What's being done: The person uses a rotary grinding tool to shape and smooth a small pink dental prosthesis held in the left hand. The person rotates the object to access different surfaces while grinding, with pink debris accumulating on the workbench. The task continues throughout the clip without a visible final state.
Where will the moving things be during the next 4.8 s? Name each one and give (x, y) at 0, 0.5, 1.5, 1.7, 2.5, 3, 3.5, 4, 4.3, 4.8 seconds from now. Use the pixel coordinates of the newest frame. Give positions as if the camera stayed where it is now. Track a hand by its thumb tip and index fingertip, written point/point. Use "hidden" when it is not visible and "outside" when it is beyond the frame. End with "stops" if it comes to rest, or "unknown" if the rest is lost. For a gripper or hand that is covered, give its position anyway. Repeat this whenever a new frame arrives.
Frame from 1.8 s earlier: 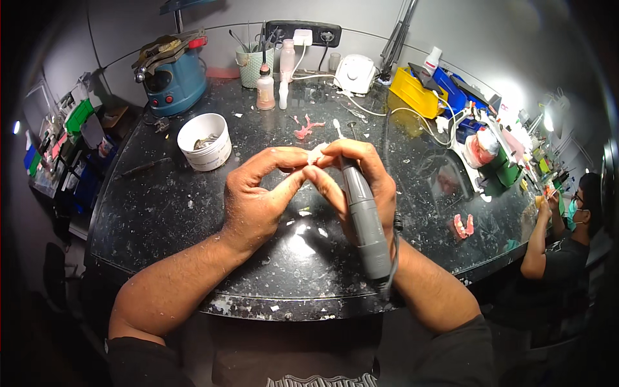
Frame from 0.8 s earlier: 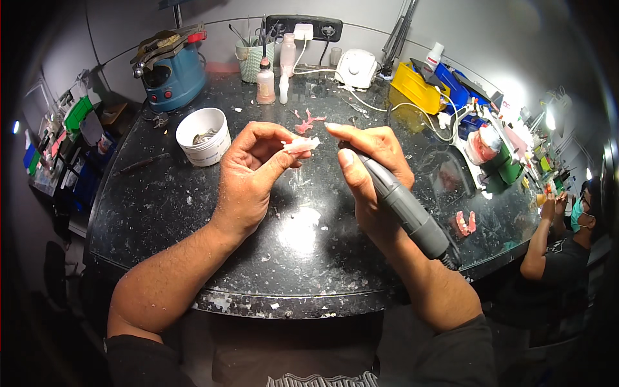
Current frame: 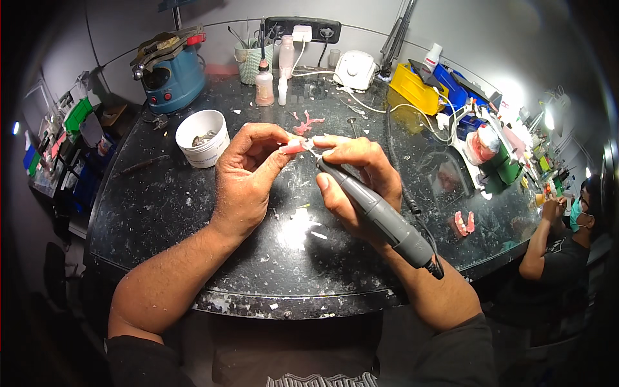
gray rotary grinding handpiece: (375, 210) (374, 212) (372, 213) (370, 213) (368, 217) (363, 215) (358, 218) (358, 221) (358, 220) (362, 217)
left hand: (293, 151)/(288, 137) (294, 152)/(287, 143) (294, 155)/(286, 148) (294, 155)/(287, 147) (292, 153)/(293, 146) stops
right hand: (320, 180)/(329, 158) (319, 183)/(328, 160) (317, 182)/(329, 158) (317, 179)/(329, 158) (318, 180)/(326, 159) (317, 179)/(328, 155) (311, 185)/(319, 161) (310, 185)/(318, 161) (306, 191)/(315, 162) (311, 185)/(319, 159)

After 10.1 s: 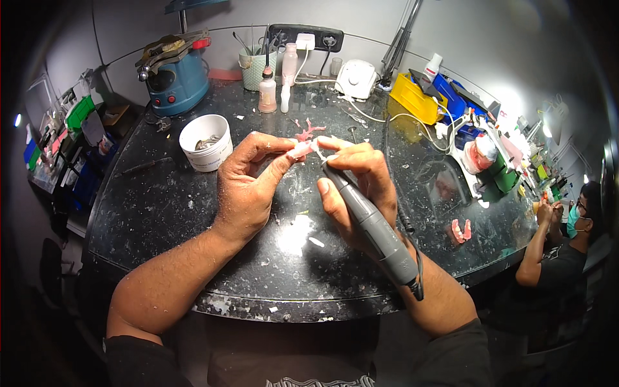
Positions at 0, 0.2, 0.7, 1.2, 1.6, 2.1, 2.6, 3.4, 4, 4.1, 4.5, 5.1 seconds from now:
gray rotary grinding handpiece: (371, 222) (371, 221) (361, 222) (364, 224) (361, 223) (361, 224) (360, 227) (393, 204) (379, 206) (389, 202) (384, 202) (388, 208)
left hand: (297, 160)/(295, 149) (296, 159)/(294, 149) (295, 160)/(292, 154) (297, 161)/(295, 156) (296, 160)/(294, 157) (296, 161)/(293, 158) (297, 161)/(294, 158) (301, 164)/(295, 160) (303, 163)/(303, 144) (299, 160)/(298, 141) (300, 164)/(293, 154) (304, 167)/(294, 162)
right hand: (320, 185)/(334, 163) (318, 188)/(330, 165) (314, 191)/(324, 167) (315, 189)/(327, 165) (313, 191)/(325, 166) (312, 192)/(323, 167) (313, 193)/(323, 169) (330, 166)/(337, 146) (329, 168)/(334, 142) (337, 164)/(340, 140) (334, 168)/(338, 154) (330, 172)/(334, 162)

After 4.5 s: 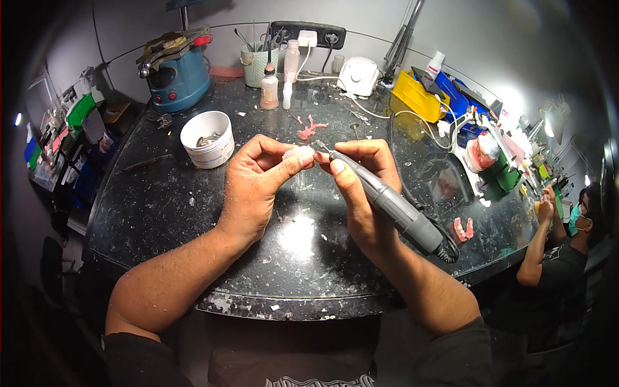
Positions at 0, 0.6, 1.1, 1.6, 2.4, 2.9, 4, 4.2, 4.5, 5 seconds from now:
gray rotary grinding handpiece: (387, 199) (391, 204) (390, 206) (385, 207) (387, 209) (385, 208) (373, 216) stops
right hand: (337, 164)/(341, 151) (333, 168)/(337, 158) (331, 170)/(337, 159) (325, 173)/(333, 158) (330, 175)/(338, 156) (328, 175)/(333, 159) (316, 183)/(326, 160) stops

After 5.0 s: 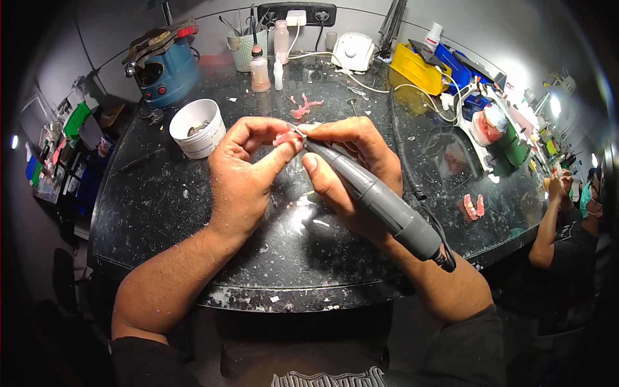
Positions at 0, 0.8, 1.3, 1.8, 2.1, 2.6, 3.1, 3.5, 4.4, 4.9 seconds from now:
left hand: (296, 142)/(290, 128) (295, 144)/(297, 118) (293, 143)/(295, 119) (293, 144)/(294, 127) (291, 143)/(293, 131) (292, 143)/(293, 138) (293, 144)/(291, 136) (292, 141)/(290, 132) (294, 141)/(288, 123) (289, 139)/(284, 125)

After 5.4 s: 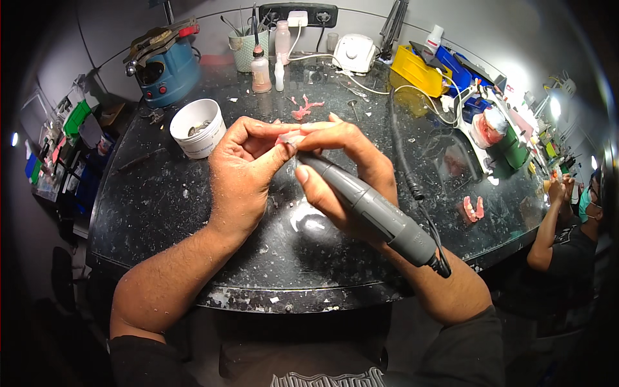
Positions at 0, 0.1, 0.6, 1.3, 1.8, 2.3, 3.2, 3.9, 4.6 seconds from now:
small pink dental prosthesis: (287, 139) (290, 140) (288, 136) (299, 135) (298, 135) (286, 135) (307, 129) (298, 126) (300, 128)
gray rotary grinding handpiece: (368, 204) (372, 202) (375, 195) (384, 194) (378, 197) (375, 192) (383, 185) (399, 187) (393, 184)
left hand: (291, 141)/(284, 134) (294, 142)/(284, 135) (294, 142)/(285, 135) (300, 143)/(301, 117) (302, 146)/(301, 121) (296, 139)/(285, 128) (299, 141)/(299, 117) (295, 135)/(301, 108) (301, 144)/(304, 115)
right hand: (307, 172)/(310, 141) (308, 171)/(311, 142) (310, 162)/(318, 133) (319, 158)/(325, 138) (314, 160)/(321, 136) (317, 146)/(324, 116) (320, 143)/(334, 107) (328, 154)/(333, 130) (321, 154)/(323, 134)

